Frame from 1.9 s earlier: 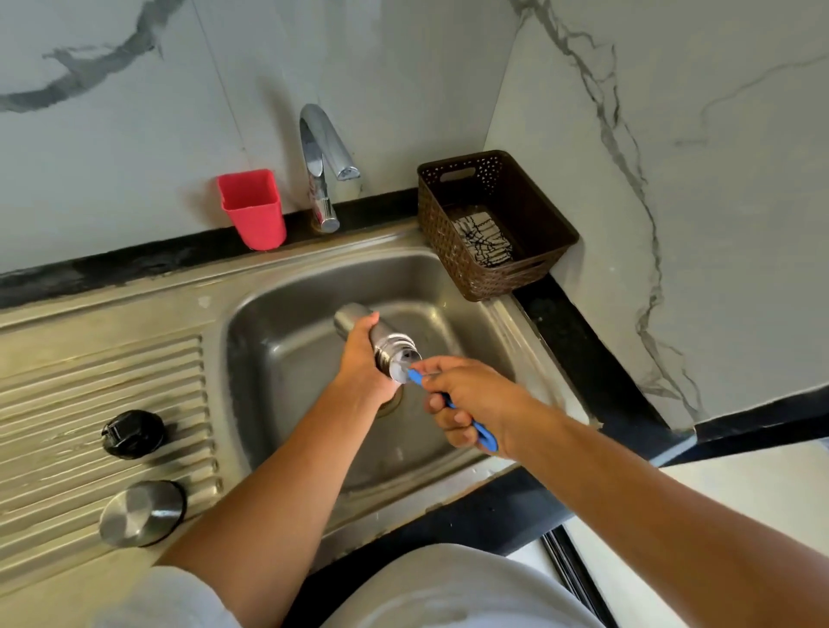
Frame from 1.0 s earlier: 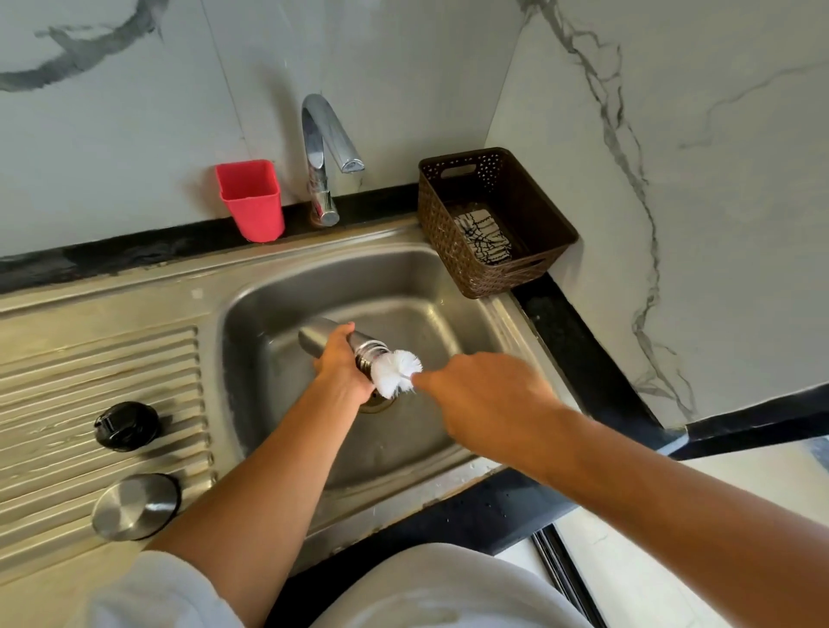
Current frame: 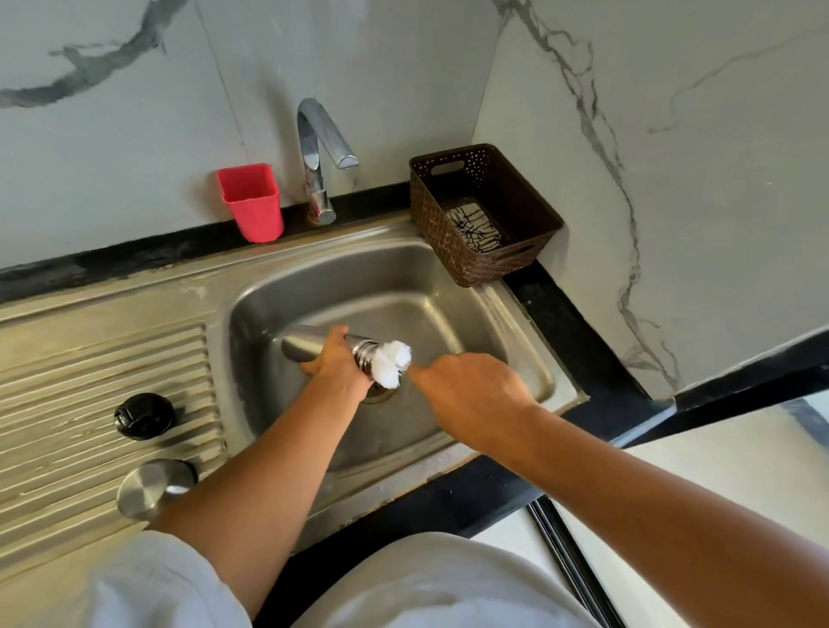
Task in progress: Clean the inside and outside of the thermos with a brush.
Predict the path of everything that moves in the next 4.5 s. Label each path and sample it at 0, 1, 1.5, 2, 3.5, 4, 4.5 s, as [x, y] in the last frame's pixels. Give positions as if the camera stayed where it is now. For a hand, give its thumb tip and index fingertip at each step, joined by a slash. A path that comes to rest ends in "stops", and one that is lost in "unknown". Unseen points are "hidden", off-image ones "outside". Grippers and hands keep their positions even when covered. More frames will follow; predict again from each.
stainless steel thermos: [326, 346] [331, 339] [332, 341] [339, 359] [327, 333] [347, 339] [354, 358]
blue and white bottle brush: [394, 365] [381, 376] [404, 343] [332, 337] [377, 349] [378, 332] [366, 333]
left hand: [343, 330]/[319, 347] [348, 320]/[357, 338] [325, 301]/[355, 323] [317, 315]/[358, 324] [315, 305]/[344, 319] [321, 297]/[367, 309] [328, 302]/[372, 315]
right hand: [448, 385]/[415, 367] [461, 380]/[451, 401] [460, 367]/[434, 349] [376, 385]/[356, 371] [417, 393]/[403, 379] [416, 387]/[399, 353] [411, 398]/[389, 346]

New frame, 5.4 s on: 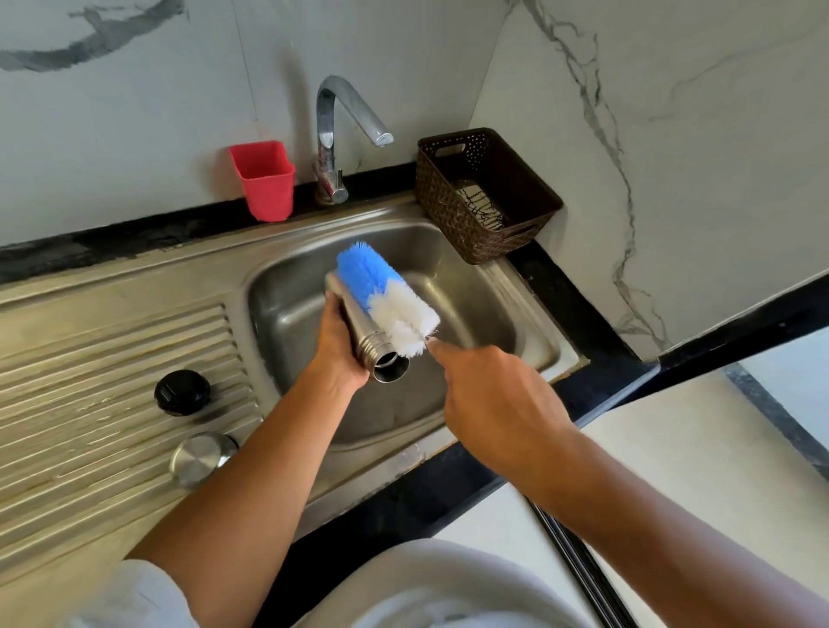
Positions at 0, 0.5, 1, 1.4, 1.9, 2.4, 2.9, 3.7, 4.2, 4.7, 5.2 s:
stainless steel thermos: [361, 326] [383, 324] [357, 335] [363, 332] [389, 314] [378, 327] [368, 308] [372, 310] [393, 336] [378, 355] [377, 354]
blue and white bottle brush: [409, 322] [410, 297] [403, 329] [401, 320] [423, 286] [436, 271] [410, 289] [414, 287] [365, 279] [429, 288] [459, 279]
left hand: [341, 287]/[382, 291] [360, 278]/[399, 289] [336, 285]/[382, 293] [346, 298]/[381, 300] [364, 291]/[392, 299] [360, 288]/[399, 310] [344, 275]/[385, 278] [363, 289]/[396, 286] [376, 297]/[402, 309] [413, 318]/[400, 303] [421, 341]/[384, 312]
right hand: [463, 383]/[429, 336] [449, 348]/[429, 327] [451, 369]/[433, 354] [456, 366]/[430, 352] [463, 321]/[442, 298] [492, 292]/[461, 274] [455, 323]/[433, 312] [458, 329]/[437, 317] [375, 369]/[386, 300] [448, 303]/[443, 332] [512, 278]/[486, 280]

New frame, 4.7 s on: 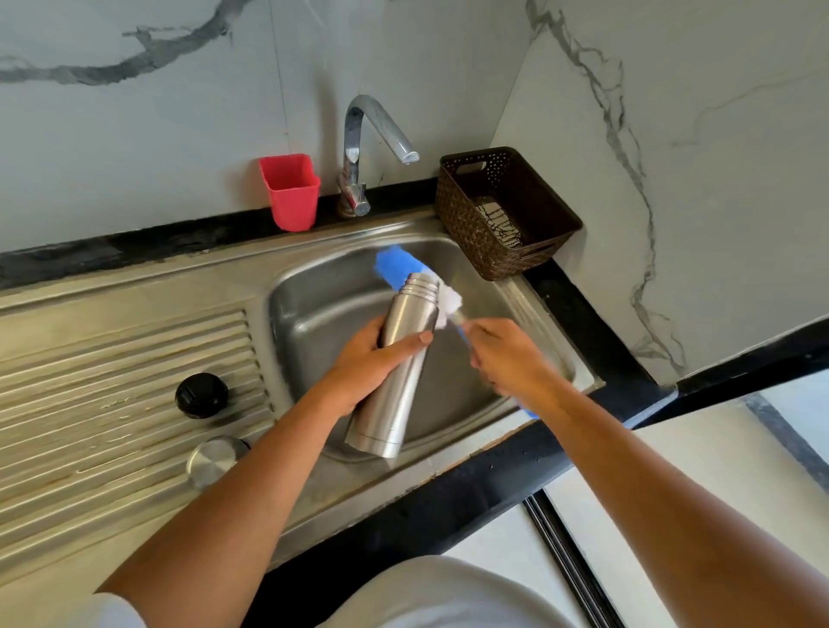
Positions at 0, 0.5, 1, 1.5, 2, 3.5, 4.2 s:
stainless steel thermos: [394, 369] [391, 368] [419, 332] [395, 349] [438, 356] [418, 328] [399, 349]
blue and white bottle brush: [447, 304] [478, 297] [456, 281] [489, 274] [465, 262] [477, 287] [473, 296]
left hand: [430, 334]/[417, 318] [436, 356]/[400, 325] [449, 352]/[418, 310] [437, 315]/[419, 306] [472, 325]/[457, 318] [442, 337]/[417, 298] [419, 353]/[416, 320]
right hand: [465, 320]/[459, 348] [531, 298]/[505, 299] [509, 279]/[487, 274] [551, 271]/[524, 269] [523, 272]/[501, 262] [522, 295]/[499, 295] [527, 297]/[510, 302]

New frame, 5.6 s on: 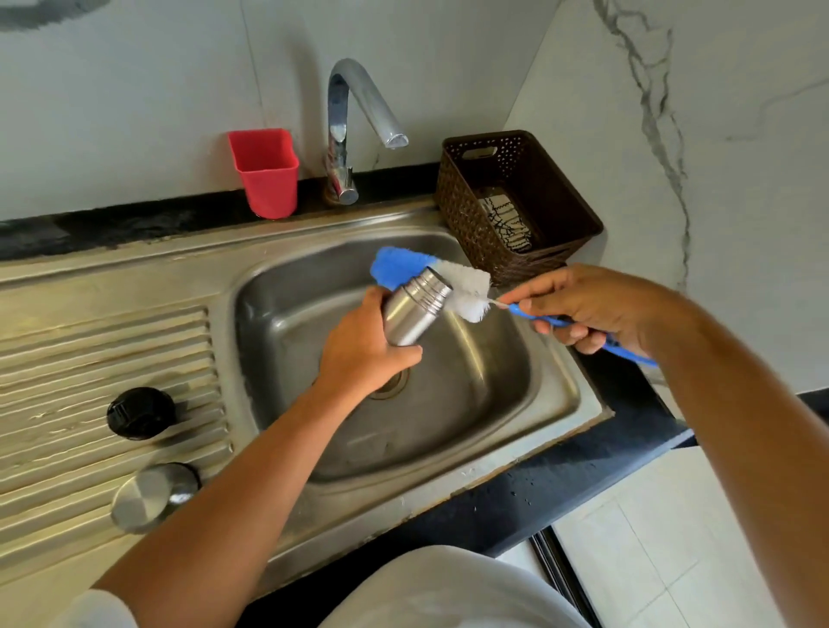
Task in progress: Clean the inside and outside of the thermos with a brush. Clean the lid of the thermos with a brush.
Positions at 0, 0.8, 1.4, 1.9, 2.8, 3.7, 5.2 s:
stainless steel thermos: [399, 324] [385, 369] [380, 409] [356, 384] [362, 363] [321, 336] [90, 300]
blue and white bottle brush: [469, 293] [465, 339] [444, 327] [427, 326] [447, 326] [383, 296] [308, 338]
black thermos lid: [141, 413] [141, 413] [141, 413] [141, 413] [141, 413] [141, 413] [174, 389]
left hand: [423, 350]/[396, 300] [430, 349]/[397, 324] [431, 388]/[408, 351] [398, 378]/[378, 330] [393, 371]/[369, 322] [366, 337]/[324, 302] [207, 410]/[170, 381]
right hand: [527, 311]/[503, 310] [509, 378]/[487, 354] [510, 356]/[474, 335] [503, 365]/[471, 342] [506, 365]/[478, 356] [435, 339]/[400, 325] [366, 374]/[341, 359]

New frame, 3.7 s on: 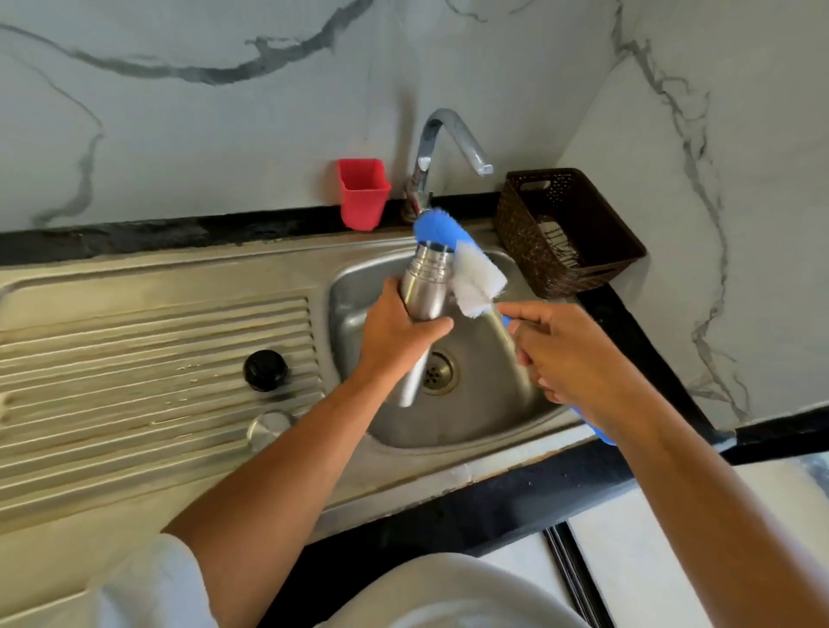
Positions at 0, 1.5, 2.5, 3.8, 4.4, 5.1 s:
stainless steel thermos: [418, 317] [259, 272] stops
blue and white bottle brush: [479, 284] [412, 316] [563, 363] [540, 316] [517, 313] [519, 320]
black thermos lid: [264, 370] [298, 352] [487, 367] [442, 346] [445, 348] [434, 352]
left hand: [452, 322]/[420, 292] [324, 369]/[296, 345] [499, 376]/[486, 357] [450, 348]/[437, 339] [455, 350]/[440, 338] [445, 357]/[429, 342]
right hand: [517, 321]/[493, 306] [456, 348]/[436, 335] [618, 381]/[586, 371] [610, 330]/[578, 316] [568, 333]/[540, 315] [568, 330]/[542, 318]

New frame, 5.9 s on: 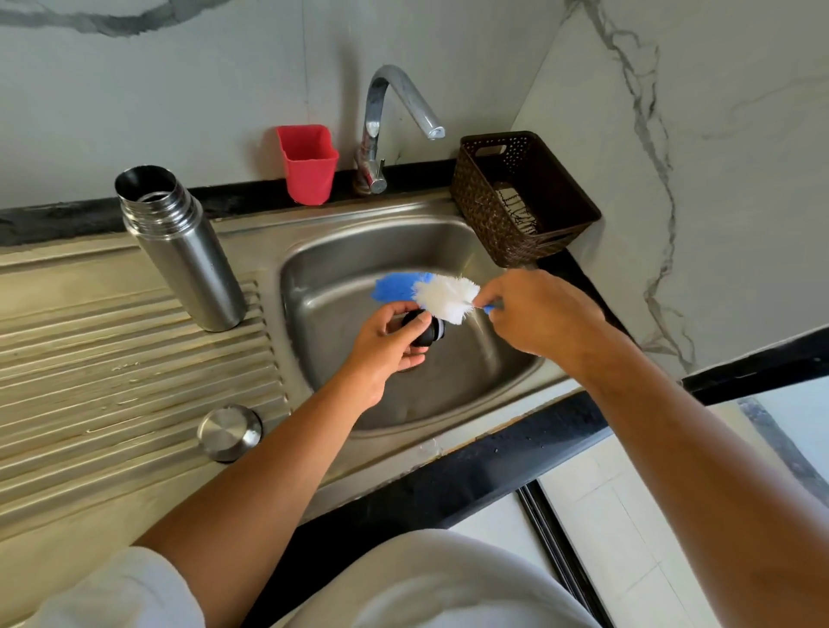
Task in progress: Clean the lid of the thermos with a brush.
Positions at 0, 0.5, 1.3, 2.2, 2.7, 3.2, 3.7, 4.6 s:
blue and white bottle brush: [452, 298] [467, 290] [471, 295] [454, 309] [471, 294] [466, 285] [470, 297] [445, 302]
black thermos lid: [424, 329] [422, 331] [406, 326] [427, 336] [404, 335] [415, 323] [400, 337] [419, 333]
left hand: [427, 319]/[420, 310] [430, 327]/[417, 320] [418, 323]/[401, 311] [431, 332]/[415, 323] [410, 330]/[390, 318] [413, 310]/[411, 310] [405, 334]/[392, 327] [417, 317]/[412, 315]
right hand: [496, 309]/[470, 298] [513, 296]/[494, 289] [516, 296]/[494, 290] [494, 316]/[479, 306] [517, 297]/[501, 292] [509, 289]/[483, 282] [515, 296]/[504, 288] [495, 312]/[478, 303]

